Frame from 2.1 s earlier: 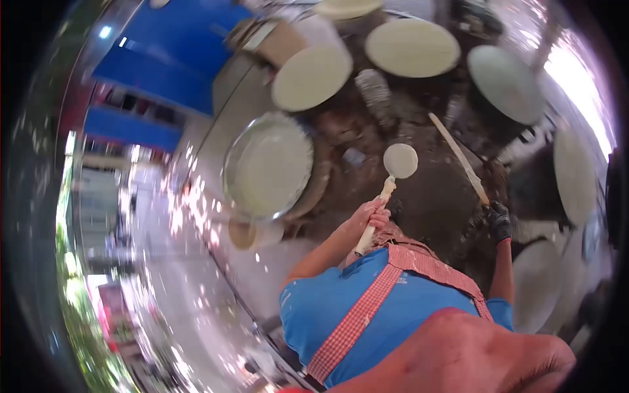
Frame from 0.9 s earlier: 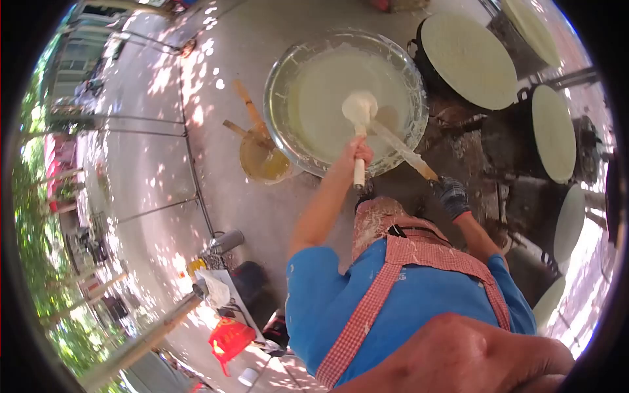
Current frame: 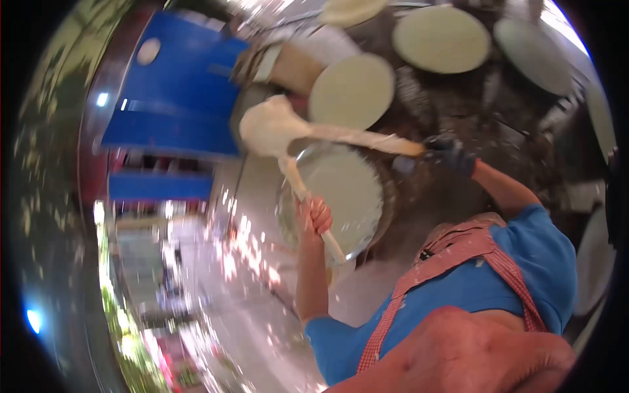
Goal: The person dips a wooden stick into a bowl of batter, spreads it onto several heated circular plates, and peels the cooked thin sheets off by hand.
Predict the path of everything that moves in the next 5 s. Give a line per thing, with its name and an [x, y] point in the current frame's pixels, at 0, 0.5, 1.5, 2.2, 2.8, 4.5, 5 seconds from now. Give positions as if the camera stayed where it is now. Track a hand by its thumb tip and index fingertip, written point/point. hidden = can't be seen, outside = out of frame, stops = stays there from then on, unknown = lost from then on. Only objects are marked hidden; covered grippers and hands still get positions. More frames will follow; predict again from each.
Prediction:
metal ladle with pale handle: [290, 169] [516, 75] [509, 4] [484, 50] [491, 49] [476, 101] [457, 114]
long flat wooden spreading stick: [362, 140] [554, 125] [542, 54] [533, 45] [551, 42] [528, 35] [563, 107]
left hand: [310, 198]/[315, 208] [510, 78]/[521, 82] [509, 22]/[506, 4] [480, 69]/[477, 55] [491, 68]/[486, 50] [492, 124]/[474, 110] [459, 136]/[451, 121]
right hand: [429, 157]/[428, 157] [573, 182]/[575, 181] [550, 73]/[551, 75] [544, 80]/[546, 79] [564, 65]/[562, 70] [559, 53]/[555, 53] [570, 169]/[569, 166]

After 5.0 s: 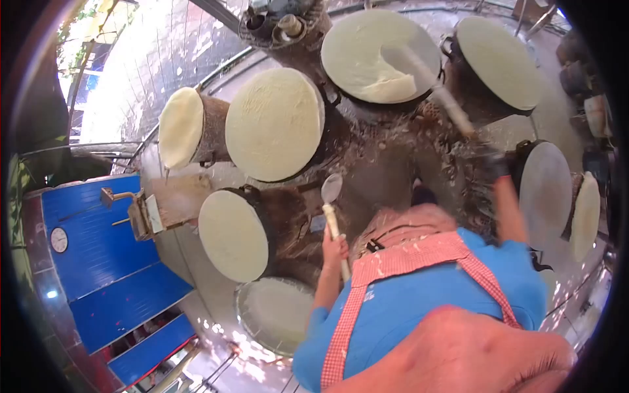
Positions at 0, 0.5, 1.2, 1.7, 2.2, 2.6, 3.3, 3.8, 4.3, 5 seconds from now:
metal ladle with pale handle: [330, 214] [305, 239] [335, 207] [365, 185] [330, 196] [330, 177] [381, 85] [346, 173] [312, 330] [315, 318]
long flat wooden spreading stick: [440, 93] [405, 97] [436, 77] [425, 28] [417, 64] [417, 52] [413, 91] [352, 114] [285, 255] [304, 308]
left hand: [344, 239]/[329, 224] [317, 275]/[319, 251] [335, 239]/[345, 231] [365, 214]/[368, 227] [336, 214]/[338, 220] [331, 195]/[335, 185] [395, 94]/[391, 98] [346, 185]/[352, 181] [325, 334]/[324, 330] [319, 316]/[320, 316]
right hand: [477, 156]/[474, 153] [415, 138]/[416, 133] [445, 103]/[441, 103] [445, 50]/[445, 55] [432, 103]/[432, 100] [443, 74]/[444, 76] [441, 122]/[440, 116] [417, 155]/[415, 143] [328, 234]/[326, 229] [317, 300]/[317, 291]

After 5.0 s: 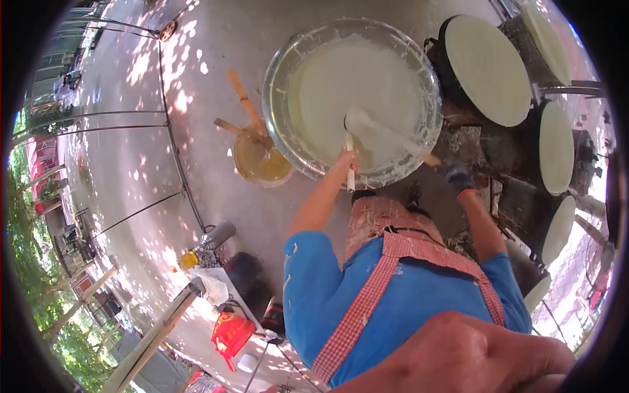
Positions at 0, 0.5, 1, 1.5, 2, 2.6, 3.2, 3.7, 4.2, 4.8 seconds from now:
metal ladle with pale handle: [349, 142] [381, 77] [397, 111] [510, 230] [486, 345] [488, 351] [503, 308] [510, 307] [508, 300] [511, 299]
long flat wooden spreading stick: [396, 140] [459, 83] [430, 129] [482, 244] [447, 358] [451, 350] [477, 344] [448, 353] [464, 338] [468, 329]
left hand: [358, 150]/[355, 150] [386, 137]/[374, 114] [388, 108]/[387, 116] [509, 227]/[510, 232] [481, 342]/[481, 341] [487, 338]/[490, 345] [503, 296]/[506, 303] [506, 302]/[510, 304] [502, 299]/[508, 295] [504, 301]/[510, 295]
right hand: [434, 170]/[442, 167] [492, 165]/[502, 151] [457, 186]/[457, 183] [456, 278]/[455, 276] [428, 354]/[427, 357] [444, 340]/[440, 340] [465, 340]/[461, 339] [444, 348]/[442, 347] [442, 341]/[444, 339] [439, 343]/[442, 341]

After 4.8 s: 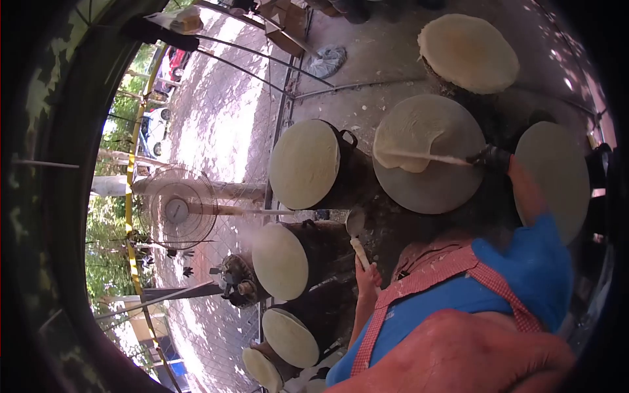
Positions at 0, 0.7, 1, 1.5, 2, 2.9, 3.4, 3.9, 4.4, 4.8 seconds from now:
metal ladle with pale handle: [358, 247] [357, 261] [359, 267] [355, 268] [338, 295] [376, 268] [384, 269] [369, 272] [369, 239] [397, 189]
long flat wooden spreading stick: [423, 156] [405, 166] [408, 156] [495, 186] [461, 197] [456, 181] [473, 123] [445, 174] [471, 165] [469, 178]
left hand: [375, 265]/[360, 252] [374, 274]/[361, 265] [376, 279]/[363, 271] [365, 283]/[359, 273] [337, 321]/[344, 301] [372, 291]/[369, 298] [385, 287]/[382, 295] [368, 283]/[366, 290] [367, 248]/[366, 255] [412, 199]/[407, 201]
right hand: [477, 156]/[470, 153] [459, 154]/[454, 154] [462, 146]/[456, 144] [527, 225]/[524, 220] [464, 245]/[465, 237] [478, 199]/[481, 191] [483, 159]/[486, 153] [468, 210]/[470, 203] [493, 201]/[495, 192] [490, 221]/[492, 222]

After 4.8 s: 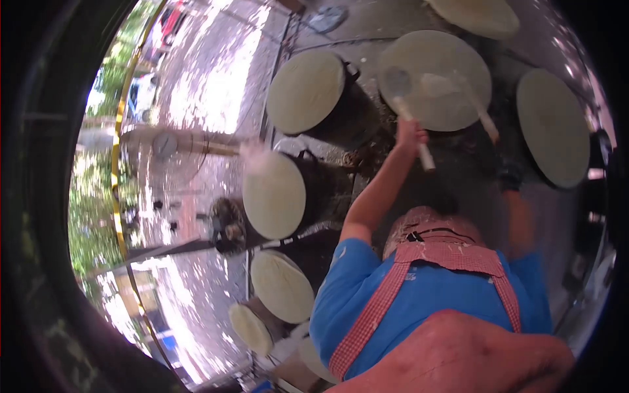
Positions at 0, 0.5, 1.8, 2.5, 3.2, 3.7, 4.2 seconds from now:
metal ladle with pale handle: [403, 108] [378, 160] [383, 334] [370, 327] [375, 337] [374, 338] [381, 332]
long flat wooden spreading stick: [476, 105] [413, 121] [313, 230] [294, 295] [281, 293] [296, 313] [336, 298]
left hand: [419, 119]/[413, 121] [378, 169]/[380, 174] [392, 336]/[397, 337] [380, 329]/[387, 331] [384, 337]/[385, 338] [382, 338]/[388, 340] [389, 332]/[389, 331]
right hand: [499, 150]/[501, 153] [466, 166]/[466, 160] [353, 224]/[352, 215] [304, 287]/[304, 286] [308, 284]/[307, 282] [304, 282]/[297, 282] [301, 271]/[299, 275]

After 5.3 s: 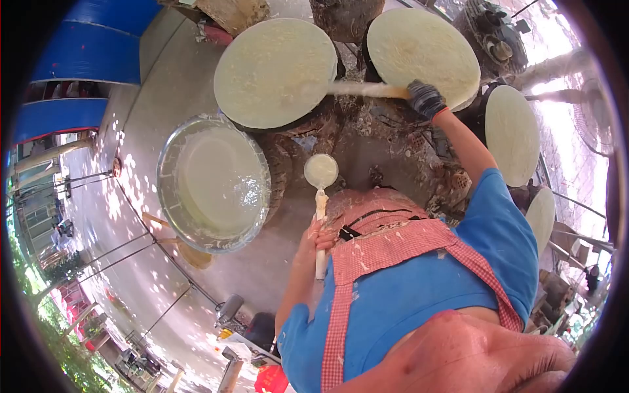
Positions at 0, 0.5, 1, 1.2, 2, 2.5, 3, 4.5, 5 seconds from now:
metal ladle with pale handle: [320, 202] [319, 202] [314, 208] [316, 207] [310, 202] [326, 202] [356, 207] [339, 152] [325, 159]
long flat wooden spreading stick: [354, 88] [345, 71] [351, 41] [332, 67] [335, 59] [396, 118] [400, 47] hidden outside
thin round cooked sheet: [424, 58] [424, 58] [424, 58] [424, 58] [424, 58] [424, 58] [424, 41] outside outside
left hand: [324, 217]/[326, 220] [323, 218]/[324, 217] [319, 224]/[320, 224] [318, 223]/[319, 223] [314, 218]/[314, 218] [329, 217]/[330, 219] [357, 215]/[358, 217] [342, 168]/[346, 184] [332, 178]/[336, 179]
right hand: [410, 98]/[412, 91] [406, 96]/[405, 83] [400, 83]/[407, 72] [391, 84]/[395, 72] [384, 72]/[391, 63] [454, 118]/[446, 100] [462, 70]/[458, 58] unknown

